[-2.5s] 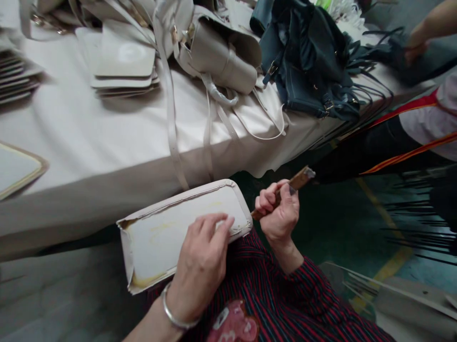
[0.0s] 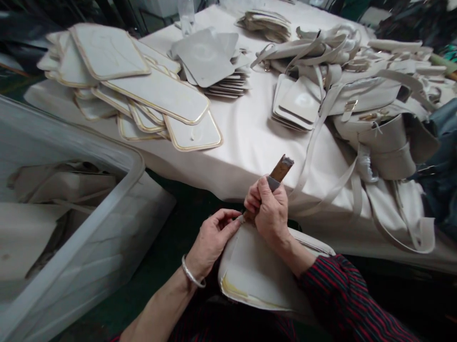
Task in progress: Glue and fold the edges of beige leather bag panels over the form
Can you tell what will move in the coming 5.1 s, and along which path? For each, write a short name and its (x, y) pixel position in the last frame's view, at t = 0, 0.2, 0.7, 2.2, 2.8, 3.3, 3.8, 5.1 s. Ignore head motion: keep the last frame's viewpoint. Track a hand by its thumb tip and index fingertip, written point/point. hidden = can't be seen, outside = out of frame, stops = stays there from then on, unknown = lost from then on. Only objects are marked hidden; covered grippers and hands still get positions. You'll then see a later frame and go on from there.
wooden-handled tool with gray tape: (271, 183) (261, 181) (294, 257) (222, 285) (256, 285) (268, 299) (281, 306) (348, 124)
beige leather bag body: (264, 271) (261, 274) (276, 273) (285, 272) (290, 275) (288, 275) (272, 261) hidden
left hand: (242, 219)/(241, 216) (243, 219)/(241, 219) (243, 311)/(227, 245) (229, 300)/(217, 258) (230, 280)/(230, 275) (227, 264)/(226, 258) (245, 276)/(231, 251) (310, 102)/(295, 93)
right hand: (264, 174)/(266, 190) (250, 182)/(254, 190) (276, 278)/(275, 276) (220, 314)/(212, 328) (239, 291)/(236, 313) (244, 297)/(239, 316) (274, 307)/(263, 304) (338, 125)/(327, 135)

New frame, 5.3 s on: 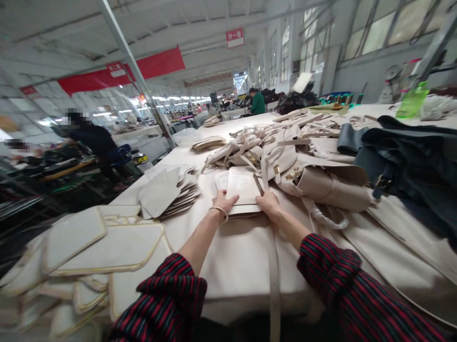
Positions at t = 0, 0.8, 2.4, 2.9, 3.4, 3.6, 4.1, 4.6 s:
wooden-handled tool with gray tape: (259, 187) (261, 204) hidden outside outside outside hidden outside
beige panel with two embossed ovals: hidden (249, 218) outside hidden hidden hidden outside outside
stack of beige leather panels: (241, 193) (234, 228) stops
left hand: (234, 196)/(227, 194) (248, 252)/(240, 239) outside outside outside outside unknown
right hand: (257, 201)/(256, 201) (266, 213)/(263, 212) unknown

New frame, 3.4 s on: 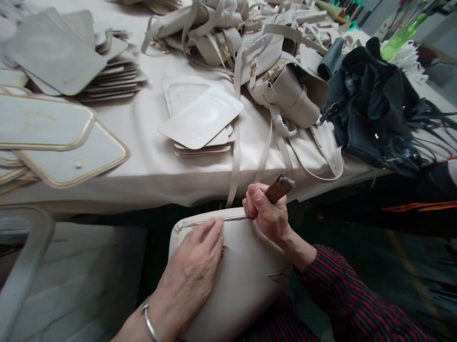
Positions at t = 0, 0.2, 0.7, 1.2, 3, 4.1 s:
wooden-handled tool with gray tape: (274, 193) (276, 187) (302, 240) (297, 210) (293, 212) (231, 270)
beige leather bag body: (214, 220) (216, 220) (237, 221) (228, 210) (244, 261) (226, 277)
beige panel with two embossed ovals: (232, 276) (230, 278) (221, 273) (230, 259) (236, 253) (228, 257)
right hand: (255, 186)/(264, 208) (255, 179)/(263, 202) (285, 246)/(292, 254) (276, 215)/(275, 211) (279, 216)/(273, 210) (224, 258)/(220, 236)

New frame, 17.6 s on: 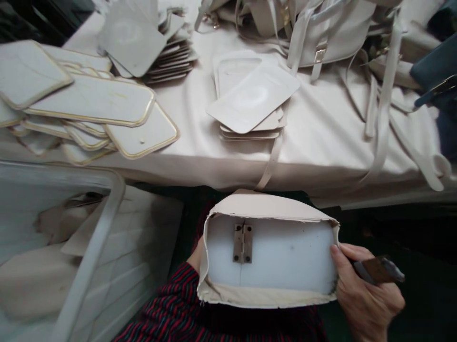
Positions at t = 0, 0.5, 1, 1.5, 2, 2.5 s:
wooden-handled tool with gray tape: (373, 271) (359, 253) (351, 225) (345, 229) (347, 222) (375, 291)
beige leather bag body: (268, 249) (270, 249) (275, 258) (274, 255) (269, 261) (260, 256)
right hand: (333, 250)/(336, 251) (327, 247)/(334, 242) (325, 222)/(323, 222) (326, 223)/(321, 221) (333, 221)/(330, 227) (347, 279)/(341, 274)

